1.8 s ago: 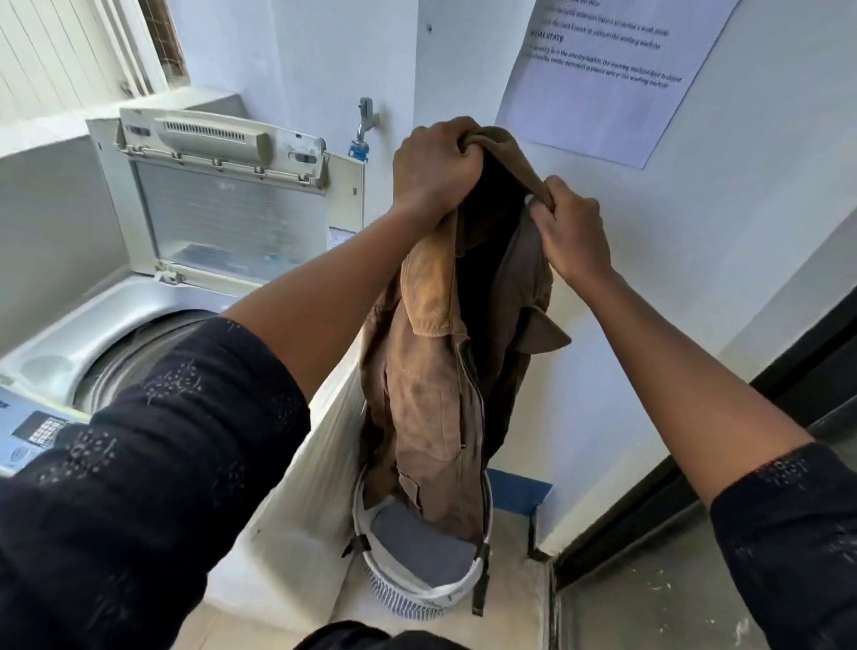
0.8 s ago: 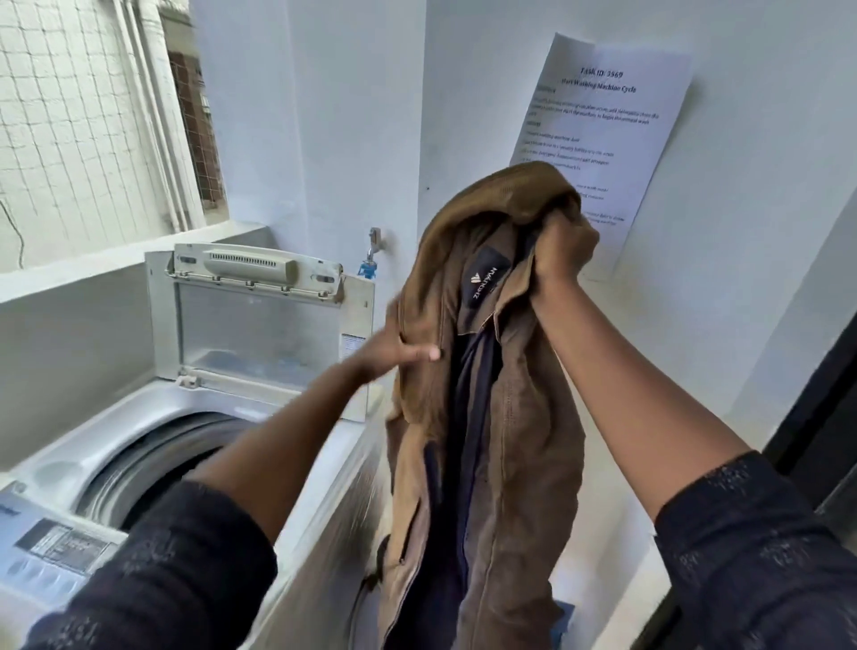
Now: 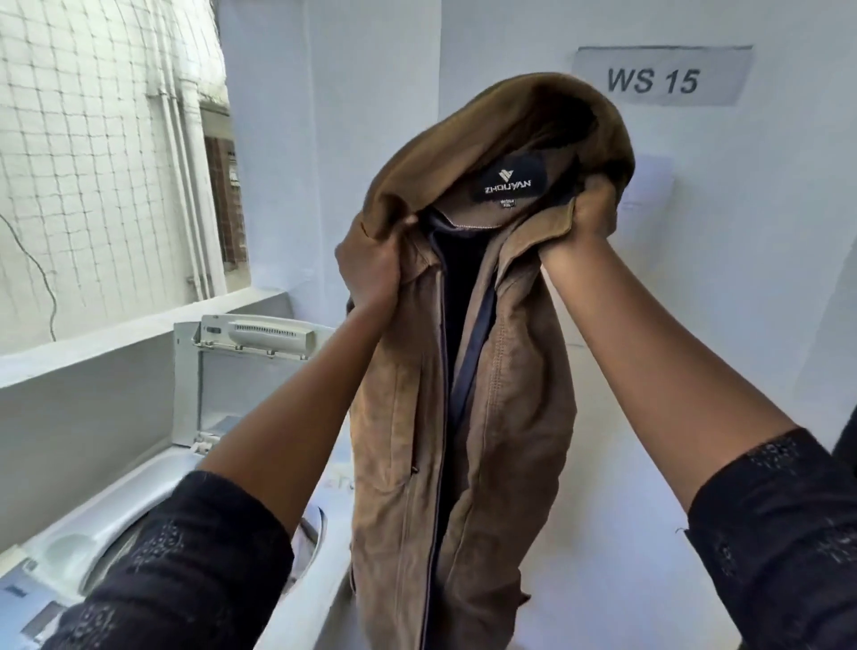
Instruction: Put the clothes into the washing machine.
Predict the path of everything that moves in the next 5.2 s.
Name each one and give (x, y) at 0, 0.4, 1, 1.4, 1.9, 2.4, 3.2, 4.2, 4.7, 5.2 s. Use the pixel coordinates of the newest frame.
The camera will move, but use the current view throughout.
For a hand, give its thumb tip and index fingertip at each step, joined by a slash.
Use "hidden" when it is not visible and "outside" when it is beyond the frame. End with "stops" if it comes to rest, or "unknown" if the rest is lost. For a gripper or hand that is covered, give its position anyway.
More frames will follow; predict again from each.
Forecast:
brown jacket: (466, 382) (354, 355) (239, 477) (321, 555) (309, 584) (297, 589) (256, 586) (237, 620) (236, 617) (222, 589)
left hand: (411, 211)/(389, 218) (254, 162)/(232, 170) (175, 377)/(157, 362) (146, 523)/(166, 502) (244, 566)/(249, 541) (246, 576)/(280, 506) (210, 582)/(221, 500) (204, 602)/(204, 595) (238, 593)/(228, 590) (251, 556)/(254, 553)
right hand: (567, 175)/(569, 174) (409, 133)/(409, 136) (260, 334)/(266, 325) (236, 551)/(243, 534) (340, 516)/(399, 477) (326, 541)/(337, 536) (210, 531)/(222, 532) (251, 567)/(263, 574) (285, 573)/(301, 586) (252, 553)/(289, 530)

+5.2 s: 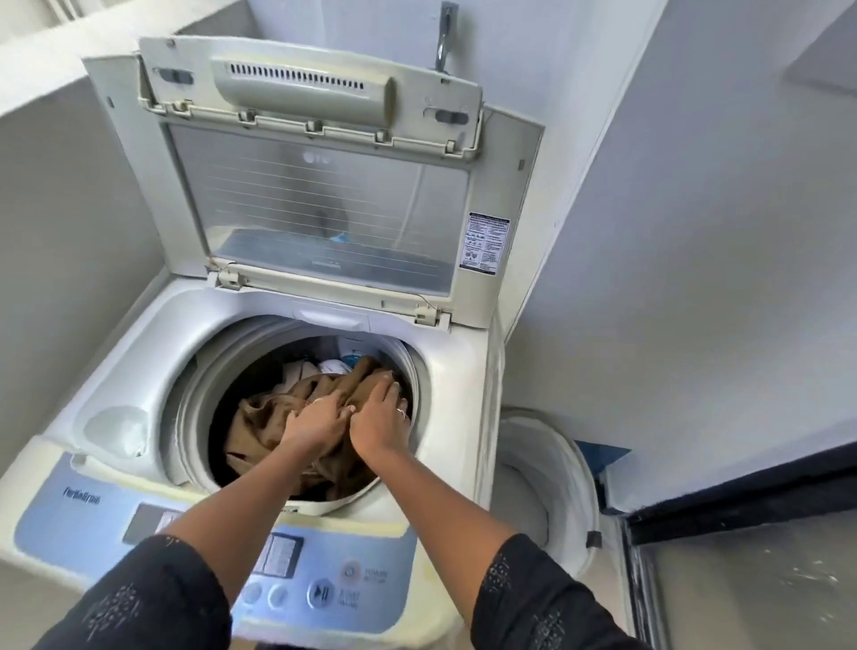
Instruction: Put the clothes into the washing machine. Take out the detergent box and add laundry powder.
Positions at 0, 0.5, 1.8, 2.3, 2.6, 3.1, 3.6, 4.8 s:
brown jacket: (319, 432) (325, 436) (294, 426) stops
white detergent drawer: (331, 318) (331, 318) (332, 317) (328, 313) (325, 317) (320, 324) (322, 327) (308, 331)
left hand: (350, 406)/(346, 399) (325, 373)/(328, 375) (303, 305)/(325, 320) (315, 288)/(336, 305) unknown
right hand: (357, 408)/(388, 376) (355, 401)/(366, 399) (355, 317)/(342, 327) (341, 296)/(339, 304) unknown

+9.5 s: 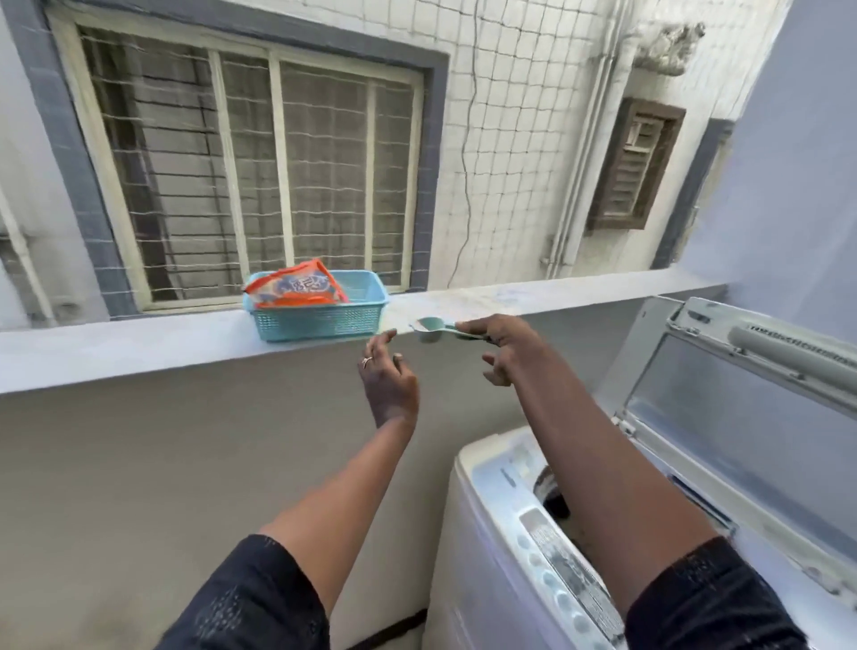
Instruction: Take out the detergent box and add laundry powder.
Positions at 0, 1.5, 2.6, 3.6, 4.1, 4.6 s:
small green scoop: (439, 326) (701, 504) (699, 497) (619, 432) (464, 360) (328, 284)
left hand: (394, 361)/(388, 334) (677, 511)/(646, 469) (681, 517)/(652, 476) (575, 434)/(563, 416) (421, 386)/(407, 362) (299, 335)/(271, 306)
right hand: (454, 327)/(473, 333) (711, 514)/(711, 526) (707, 511)/(713, 513) (626, 445)/(625, 452) (475, 376)/(476, 378) (344, 301)/(344, 299)

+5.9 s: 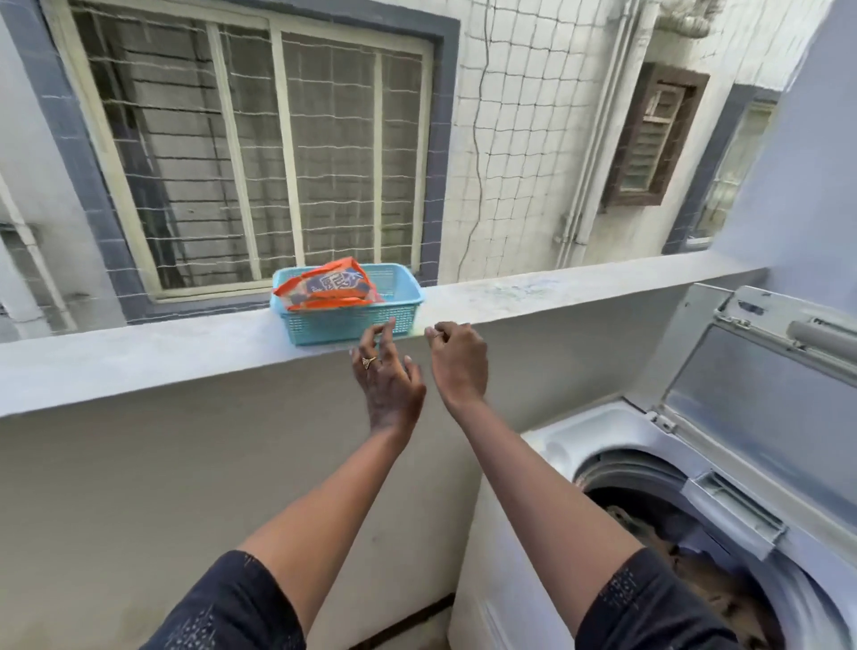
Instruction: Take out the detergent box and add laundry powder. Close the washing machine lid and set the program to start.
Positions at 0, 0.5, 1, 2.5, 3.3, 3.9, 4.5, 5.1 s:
washing machine lid with window: (777, 395) (777, 395) (777, 395) (777, 395) (777, 395) (813, 288) (801, 330) (739, 401)
left hand: (403, 359)/(385, 320) (571, 433)/(563, 412) (674, 467)/(668, 483) (707, 483)/(717, 491) (710, 482)/(718, 494) (820, 315)/(827, 309) outside/(848, 323) (750, 415)/(733, 414)
right hand: (431, 326)/(433, 329) (611, 433)/(606, 428) (743, 509)/(728, 516) (764, 534)/(759, 534) (776, 529)/(761, 541) outside outside (771, 424)/(798, 462)

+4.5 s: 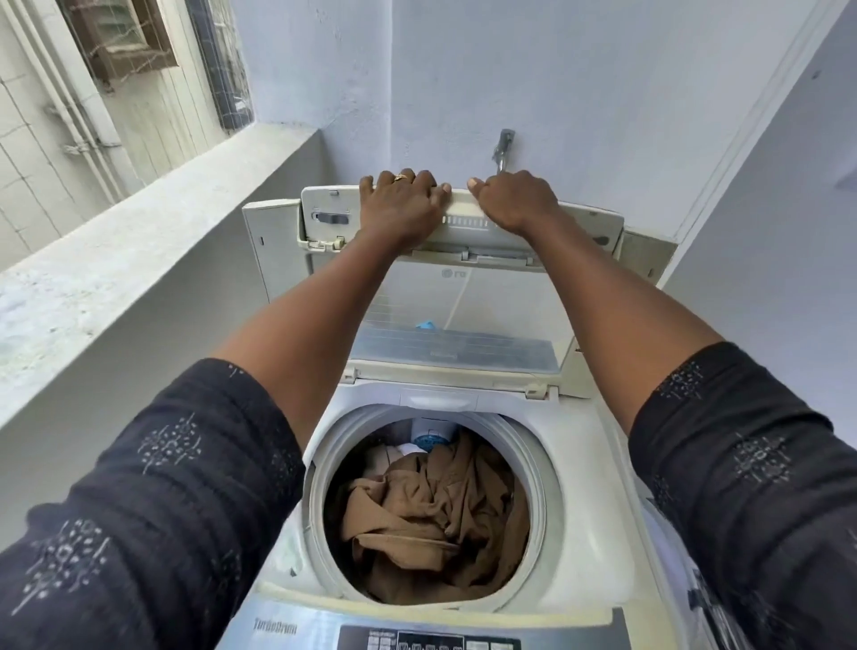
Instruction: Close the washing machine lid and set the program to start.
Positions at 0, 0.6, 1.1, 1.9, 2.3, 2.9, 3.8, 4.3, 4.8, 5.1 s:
washing machine lid with window: (449, 288) (447, 378) (439, 472) (434, 478) (437, 474) (439, 488) stops
left hand: (440, 185)/(427, 189) (431, 388)/(411, 384) (416, 582)/(394, 560) (396, 590)/(394, 564) (400, 575)/(394, 550) (366, 623)/(386, 562) (365, 648)/(382, 574) (365, 634)/(382, 570) (370, 619)/(380, 568) (373, 618)/(381, 569)
right hand: (475, 176)/(494, 189) (457, 390)/(490, 400) (442, 589)/(487, 609) (444, 585)/(461, 589) (443, 581)/(459, 564) outside outside outside outside outside

